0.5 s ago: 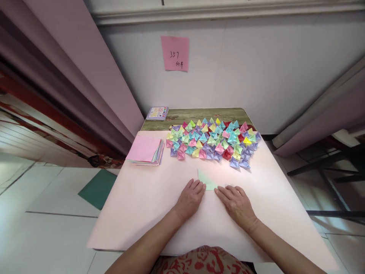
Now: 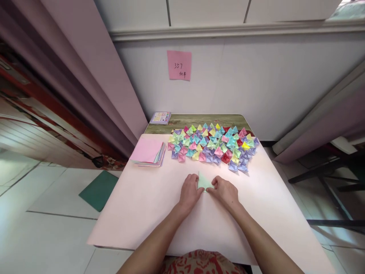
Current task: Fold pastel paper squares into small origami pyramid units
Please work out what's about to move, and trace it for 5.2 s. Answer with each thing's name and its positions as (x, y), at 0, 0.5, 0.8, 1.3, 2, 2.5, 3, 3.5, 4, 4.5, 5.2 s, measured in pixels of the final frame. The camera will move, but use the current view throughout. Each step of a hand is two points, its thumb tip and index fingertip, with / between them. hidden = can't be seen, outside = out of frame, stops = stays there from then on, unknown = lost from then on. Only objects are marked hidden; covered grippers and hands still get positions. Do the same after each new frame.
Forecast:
light green origami paper: (204, 182) (204, 181) (206, 180) (212, 188) (213, 183) (211, 186) (208, 187) (207, 191) (203, 193) (204, 197) (203, 197)
left hand: (201, 188)/(201, 183) (205, 188)/(203, 186) (205, 184)/(206, 180) (208, 185)/(211, 184) (208, 175)/(208, 179) (207, 170)/(210, 176) (207, 176)/(205, 174) (209, 182)/(206, 179) (202, 188)/(204, 183) (203, 201)/(207, 193) (202, 205)/(201, 199)
right hand: (210, 189)/(213, 186) (210, 187)/(215, 189) (226, 171)/(217, 178) (215, 179)/(212, 183) (213, 182)/(212, 178) (218, 178)/(216, 182) (217, 182)/(211, 176) (211, 184)/(212, 186) (209, 192)/(208, 186) (209, 199)/(205, 193) (208, 195)/(206, 194)

